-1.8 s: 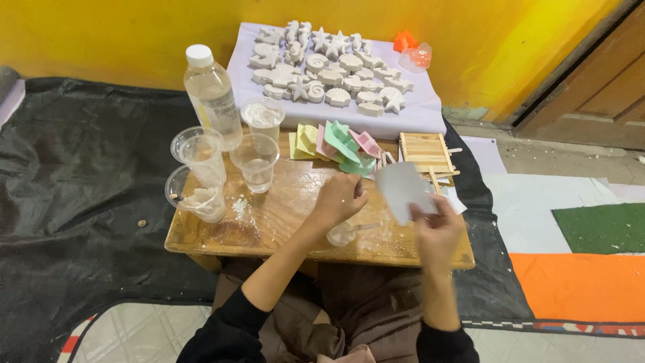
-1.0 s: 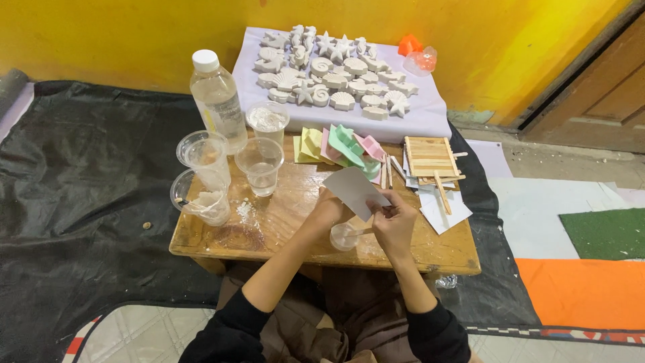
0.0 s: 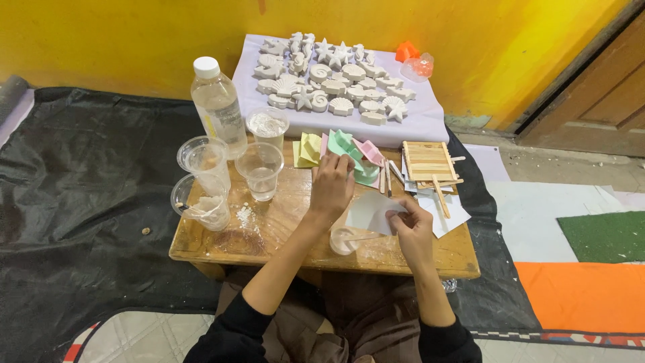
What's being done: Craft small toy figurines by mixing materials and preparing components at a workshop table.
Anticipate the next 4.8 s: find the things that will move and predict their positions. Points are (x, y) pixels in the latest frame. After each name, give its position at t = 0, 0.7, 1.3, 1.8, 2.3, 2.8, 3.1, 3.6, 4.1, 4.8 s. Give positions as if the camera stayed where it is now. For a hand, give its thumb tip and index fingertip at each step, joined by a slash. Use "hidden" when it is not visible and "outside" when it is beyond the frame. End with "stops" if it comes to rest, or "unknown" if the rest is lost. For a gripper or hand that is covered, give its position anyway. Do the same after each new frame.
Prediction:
white paper square: (373, 214) (364, 201) (362, 201) (363, 210) (363, 216) (363, 206) (353, 214) (359, 211) (443, 205) (432, 237)
left hand: (352, 174)/(353, 170) (357, 178)/(355, 179) (352, 174)/(351, 175) (354, 175)/(353, 176) (354, 174)/(354, 174) (349, 164)/(350, 168) (350, 159)/(352, 166) (348, 172)/(350, 167) (336, 191)/(342, 183) (351, 261)/(340, 226)
right hand: (387, 215)/(385, 205) (380, 198)/(377, 196) (379, 193)/(374, 193) (382, 202)/(374, 199) (380, 203)/(373, 200) (391, 195)/(380, 195) (381, 201)/(368, 201) (386, 202)/(375, 198) (465, 217)/(461, 209) (377, 255)/(389, 225)

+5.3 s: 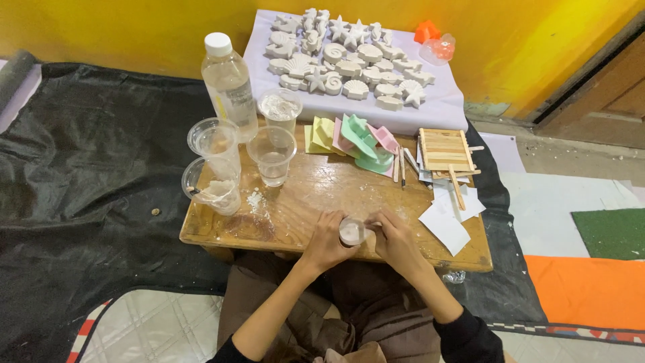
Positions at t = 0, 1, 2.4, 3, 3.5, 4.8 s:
small clear mixing cup: (352, 232) (354, 230) (301, 206) (305, 207) (311, 213) (313, 211)
wooden stirring stick: (370, 225) (362, 228) (322, 196) stops
clear plastic spoon: hidden hidden (295, 101) (308, 107) (337, 188) (335, 199)
left hand: (362, 250)/(349, 223) (364, 251)/(351, 222) (319, 220)/(295, 183) (319, 221)/(293, 186) (323, 229)/(300, 188) (322, 229)/(301, 189)
right hand: (372, 222)/(364, 225) (360, 225)/(355, 234) (318, 81)/(312, 91) (348, 97)/(344, 100) (367, 162)/(359, 171) (365, 180)/(357, 186)

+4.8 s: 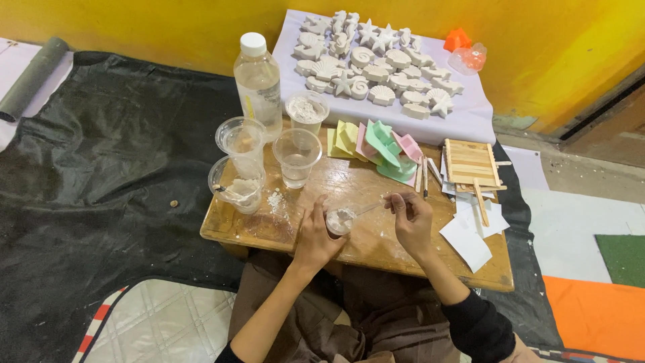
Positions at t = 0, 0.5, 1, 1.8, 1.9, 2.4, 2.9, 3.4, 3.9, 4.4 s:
small clear mixing cup: (340, 221) (339, 222) (339, 223) (337, 223) (337, 223) (338, 228) (362, 245) stops
wooden stirring stick: (367, 209) (367, 209) (367, 209) (367, 209) (367, 209) (367, 209) (385, 245) (384, 243) (381, 242) (376, 240)
clear plastic spoon: (363, 210) (362, 211) (362, 211) (320, 100) (313, 108) hidden hidden hidden hidden hidden
left hand: (345, 238)/(326, 197) (345, 237)/(326, 196) (344, 237)/(327, 196) (345, 239)/(321, 196) (349, 239)/(323, 196) (345, 244)/(325, 201) (361, 266)/(356, 228) (366, 266)/(359, 233) stops
right hand: (395, 193)/(386, 198) (397, 189)/(386, 198) (391, 194)/(381, 201) (340, 95)/(333, 98) (324, 103)/(320, 108) (384, 201)/(391, 186) (391, 243)/(383, 243) (387, 244)/(380, 243) (387, 242)/(380, 237) (381, 241)/(375, 237)

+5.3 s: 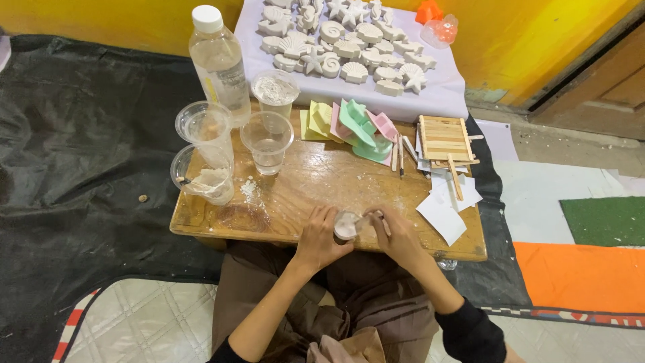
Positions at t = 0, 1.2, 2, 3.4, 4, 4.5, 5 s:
wooden stirring stick: (365, 218) (351, 222) (359, 218) (358, 225) (352, 222) (358, 223) (357, 216)
right hand: (370, 216)/(365, 210) (356, 218)/(351, 216) (364, 215)/(358, 211) (353, 227)/(349, 226) (349, 219)/(341, 221) (364, 224)/(357, 221) (357, 215)/(349, 213)

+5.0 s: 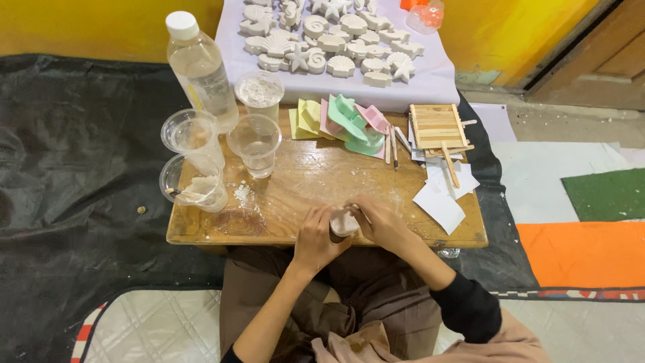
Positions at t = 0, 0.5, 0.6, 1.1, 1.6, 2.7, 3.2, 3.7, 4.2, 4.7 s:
wooden stirring stick: (351, 210) (353, 215) (353, 212) (352, 222) (355, 220) (349, 220) (352, 224) (350, 222) (358, 221) (355, 219)
right hand: (352, 209)/(344, 208) (355, 214)/(344, 209) (360, 211)/(352, 205) (356, 218)/(341, 217) (371, 213)/(357, 219) (362, 214)/(347, 217) (360, 220)/(345, 224) (355, 215)/(342, 221) (373, 221)/(356, 225) (368, 213)/(353, 216)

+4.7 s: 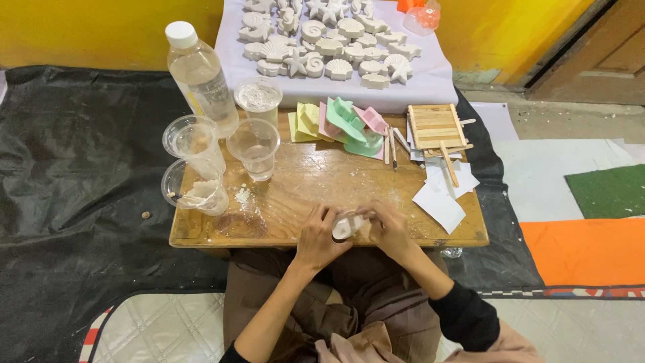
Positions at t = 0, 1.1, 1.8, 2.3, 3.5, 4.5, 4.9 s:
wooden stirring stick: (358, 215) (357, 227) (350, 232) (350, 221) (359, 224) (354, 225) (364, 226)
right hand: (370, 209)/(356, 212) (372, 224)/(357, 230) (362, 227)/(349, 232) (361, 219)/(349, 220) (372, 214)/(353, 221) (363, 219)/(343, 222) (379, 221)/(362, 228)

